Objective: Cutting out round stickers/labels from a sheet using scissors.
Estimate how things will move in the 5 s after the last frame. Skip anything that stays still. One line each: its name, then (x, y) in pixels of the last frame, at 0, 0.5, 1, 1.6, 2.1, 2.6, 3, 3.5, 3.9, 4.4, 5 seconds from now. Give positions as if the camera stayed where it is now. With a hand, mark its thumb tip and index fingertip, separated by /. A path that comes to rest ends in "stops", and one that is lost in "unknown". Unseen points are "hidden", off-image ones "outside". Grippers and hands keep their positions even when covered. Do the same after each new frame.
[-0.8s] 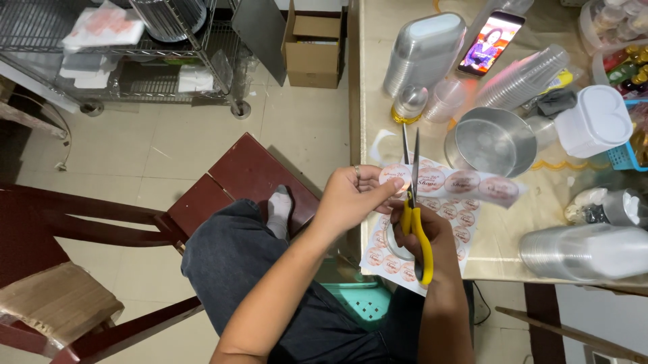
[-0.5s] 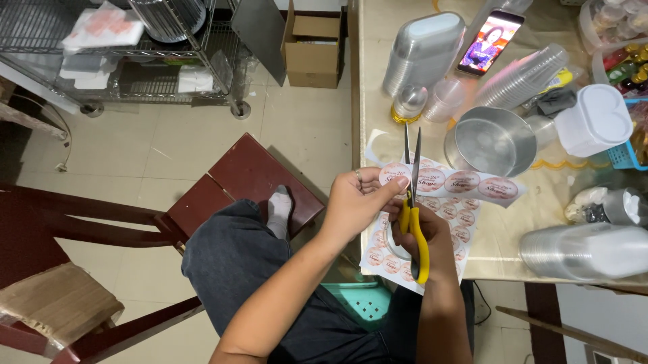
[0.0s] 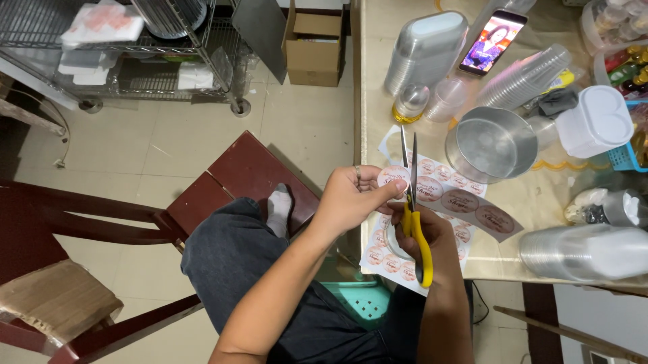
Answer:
left hand: (399, 185)/(401, 187) (398, 187)/(398, 189) (398, 188)/(396, 194) (405, 187)/(404, 192) (397, 184)/(399, 188) (398, 189)/(397, 194) (398, 193)/(395, 200) (396, 197)/(396, 200) (396, 198)/(393, 200) (406, 195)/(403, 197) (402, 197)/(398, 196)
right hand: (402, 242)/(396, 209) (404, 246)/(395, 210) (407, 246)/(396, 209) (409, 244)/(397, 213) (406, 245)/(398, 208) (408, 252)/(396, 213) (413, 256)/(399, 215) (413, 260)/(401, 220) (414, 254)/(403, 224) stops

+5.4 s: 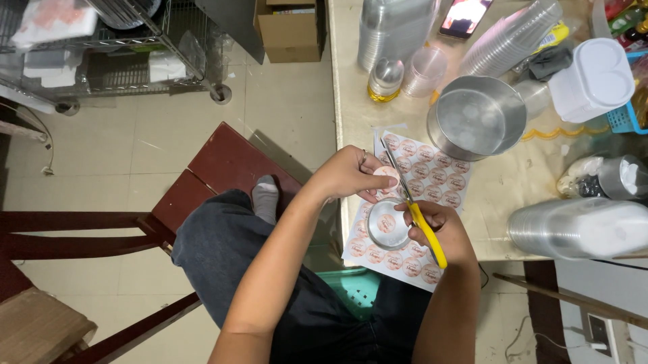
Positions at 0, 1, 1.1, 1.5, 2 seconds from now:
left hand: (391, 182)/(389, 182) (377, 157)/(381, 156) (391, 171)/(391, 168) (409, 177)/(412, 172) (372, 144)/(376, 135)
right hand: (406, 235)/(399, 211) (433, 192)/(444, 180) (426, 193)/(442, 178) (429, 193)/(448, 180) (411, 213)/(428, 198)

